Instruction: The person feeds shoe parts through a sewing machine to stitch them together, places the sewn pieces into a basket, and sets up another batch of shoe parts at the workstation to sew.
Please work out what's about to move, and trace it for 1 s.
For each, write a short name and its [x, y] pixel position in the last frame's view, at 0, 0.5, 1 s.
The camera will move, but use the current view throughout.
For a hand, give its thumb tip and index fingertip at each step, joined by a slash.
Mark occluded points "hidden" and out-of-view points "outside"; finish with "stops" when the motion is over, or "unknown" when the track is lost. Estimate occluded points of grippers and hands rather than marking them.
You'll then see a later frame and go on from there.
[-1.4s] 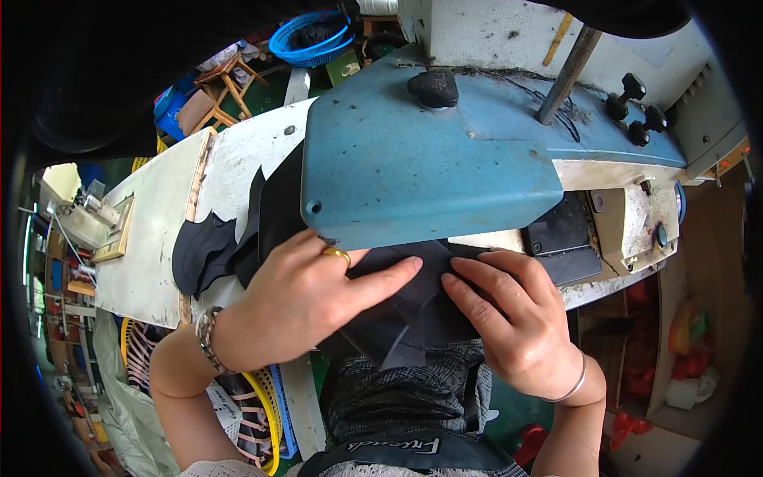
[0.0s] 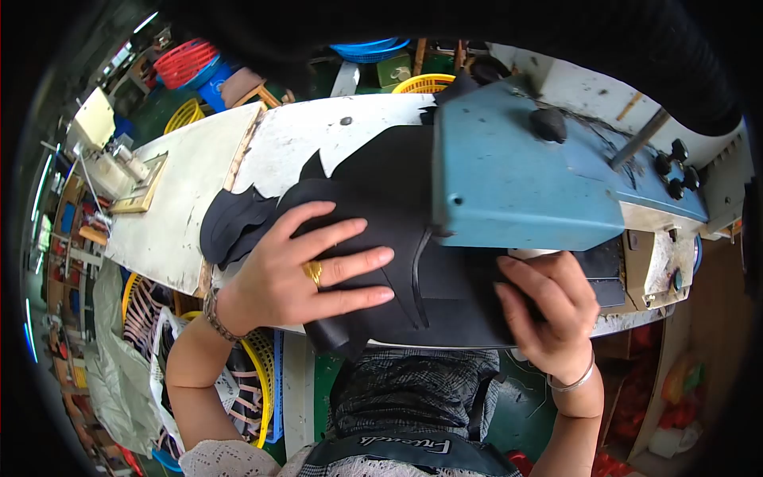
black leather shoe piece: [358, 265] [216, 217] [219, 225]
black machine adjustment knob: [691, 178] [680, 165] [681, 171]
left hand: [350, 294]/[382, 293] [214, 234]/[217, 201] [317, 251]/[308, 175]
right hand: [504, 285]/[508, 263] [688, 168]/[687, 154] [693, 176]/[683, 155]

